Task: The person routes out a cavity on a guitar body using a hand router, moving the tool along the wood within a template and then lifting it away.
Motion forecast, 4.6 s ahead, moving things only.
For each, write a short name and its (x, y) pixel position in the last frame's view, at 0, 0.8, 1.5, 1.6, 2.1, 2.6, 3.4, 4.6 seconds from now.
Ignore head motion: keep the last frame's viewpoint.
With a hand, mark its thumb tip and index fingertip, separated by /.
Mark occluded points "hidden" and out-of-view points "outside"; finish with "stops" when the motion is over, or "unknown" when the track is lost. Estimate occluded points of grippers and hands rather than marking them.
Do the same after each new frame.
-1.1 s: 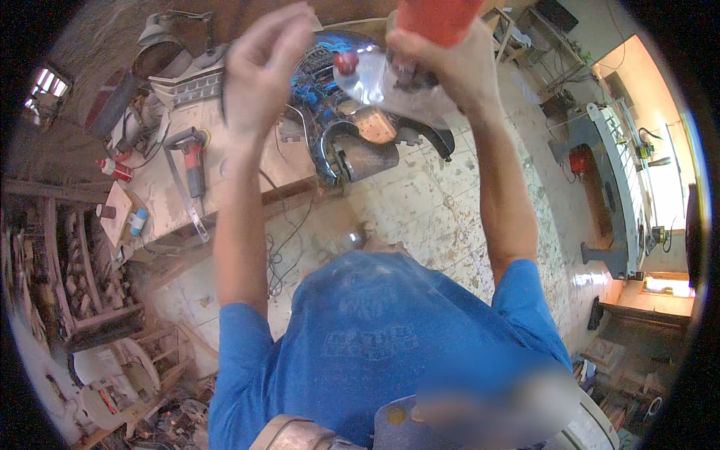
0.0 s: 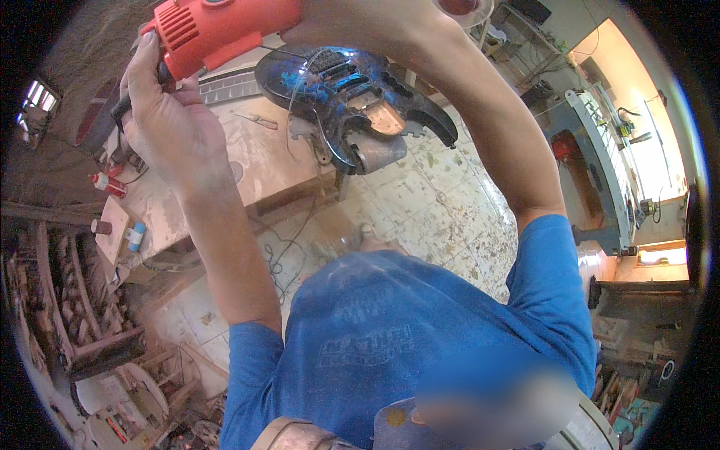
red hand router with clear base: (231, 20) (187, 116) (258, 185) (258, 189) (235, 166) stops
left hand: (141, 44)/(144, 38) (165, 207)/(185, 165) (297, 334)/(300, 335) (296, 334)/(299, 335) (227, 218)/(231, 217) (365, 153)/(363, 124) (400, 150)/(374, 125) (394, 146)/(354, 129)
right hand: (287, 9)/outside (193, 87)/(163, 84) (242, 181)/(244, 180) (241, 183)/(241, 182) (239, 211)/(242, 207) (462, 108)/(462, 112) (413, 114)/(407, 117) (414, 116)/(407, 116)

